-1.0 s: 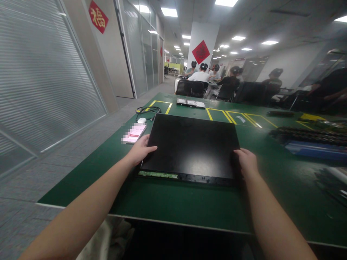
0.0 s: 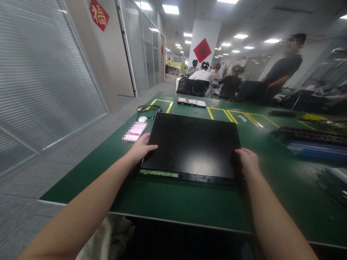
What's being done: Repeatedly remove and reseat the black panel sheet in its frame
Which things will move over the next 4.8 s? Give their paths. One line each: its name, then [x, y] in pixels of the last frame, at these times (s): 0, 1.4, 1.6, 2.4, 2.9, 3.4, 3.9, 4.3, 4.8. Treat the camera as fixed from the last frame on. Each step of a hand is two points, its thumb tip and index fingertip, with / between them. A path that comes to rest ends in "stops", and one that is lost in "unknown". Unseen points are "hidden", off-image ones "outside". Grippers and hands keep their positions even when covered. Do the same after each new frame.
left hand: [160, 147]/[156, 136] [160, 148]/[158, 135] [159, 149]/[157, 134] [157, 148]/[158, 143] stops

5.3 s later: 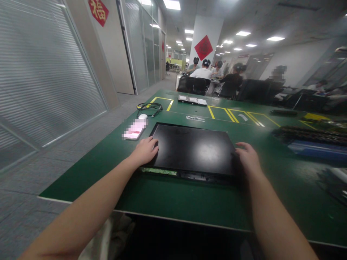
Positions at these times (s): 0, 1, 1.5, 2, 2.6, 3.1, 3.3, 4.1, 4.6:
left hand: [157, 147]/[158, 142] [157, 147]/[157, 142] [157, 147]/[157, 141] [156, 146]/[157, 139] [149, 143]/[150, 138] [144, 144]/[151, 139] [145, 144]/[151, 141] [147, 146]/[154, 140] [145, 145]/[153, 137]
right hand: [236, 152]/[235, 145] [234, 155]/[229, 150] [232, 155]/[228, 152] [235, 153]/[230, 152] [236, 160]/[231, 153] [237, 160]/[231, 153] [236, 159]/[231, 152] [237, 160]/[231, 153] [234, 157]/[231, 152]

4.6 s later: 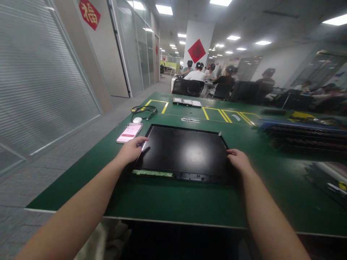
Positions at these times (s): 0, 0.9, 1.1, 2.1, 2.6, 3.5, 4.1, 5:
black panel sheet: [184, 149] [181, 146] [181, 147] [181, 142] [183, 134] [226, 134] [257, 142] [250, 142]
left hand: [140, 149]/[148, 140] [147, 141]/[143, 133] [149, 141]/[147, 135] [150, 139]/[145, 132] [141, 134]/[139, 127] [152, 150]/[151, 141] [154, 154]/[153, 147] [152, 154]/[152, 146]
right hand: [229, 156]/[226, 152] [228, 156]/[225, 152] [227, 156]/[225, 152] [228, 152]/[229, 148] [234, 144]/[229, 139] [254, 144]/[250, 144] [267, 149]/[273, 147] unknown

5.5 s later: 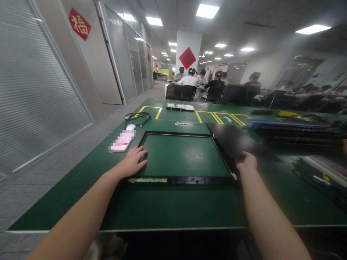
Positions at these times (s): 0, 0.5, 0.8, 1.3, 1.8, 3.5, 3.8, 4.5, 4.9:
black panel sheet: [239, 142] [239, 142] [239, 142] hidden hidden [168, 142] [171, 141] [173, 144] [174, 144]
left hand: [147, 161]/[147, 153] [148, 161]/[147, 153] [147, 161]/[147, 153] [147, 160]/[148, 153] [148, 159]/[148, 152] [122, 139]/[126, 129] [129, 144]/[134, 134] [133, 146]/[134, 137] [134, 147]/[136, 138]

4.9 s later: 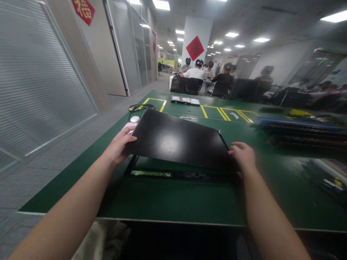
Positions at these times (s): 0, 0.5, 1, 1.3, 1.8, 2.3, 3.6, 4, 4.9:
black panel sheet: [178, 138] [179, 139] [179, 141] [180, 141] [182, 142] stops
left hand: [138, 139]/[140, 130] [140, 140]/[141, 131] [140, 139]/[142, 131] [143, 140]/[145, 132] [144, 141]/[146, 133] [143, 140]/[145, 134] [147, 140]/[149, 134] stops

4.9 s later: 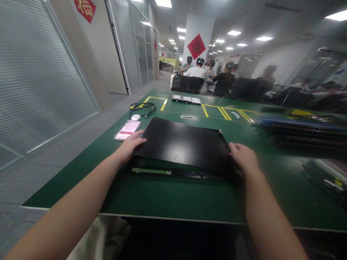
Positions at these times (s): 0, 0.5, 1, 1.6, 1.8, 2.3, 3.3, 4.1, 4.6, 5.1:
left hand: [148, 140]/[151, 132] [149, 141]/[150, 133] [149, 142]/[149, 133] [148, 141]/[149, 132] [149, 141]/[149, 133] [149, 142]/[149, 133] [149, 142]/[149, 133] [148, 142]/[149, 133] [148, 137]/[148, 133] [146, 142]/[146, 139]

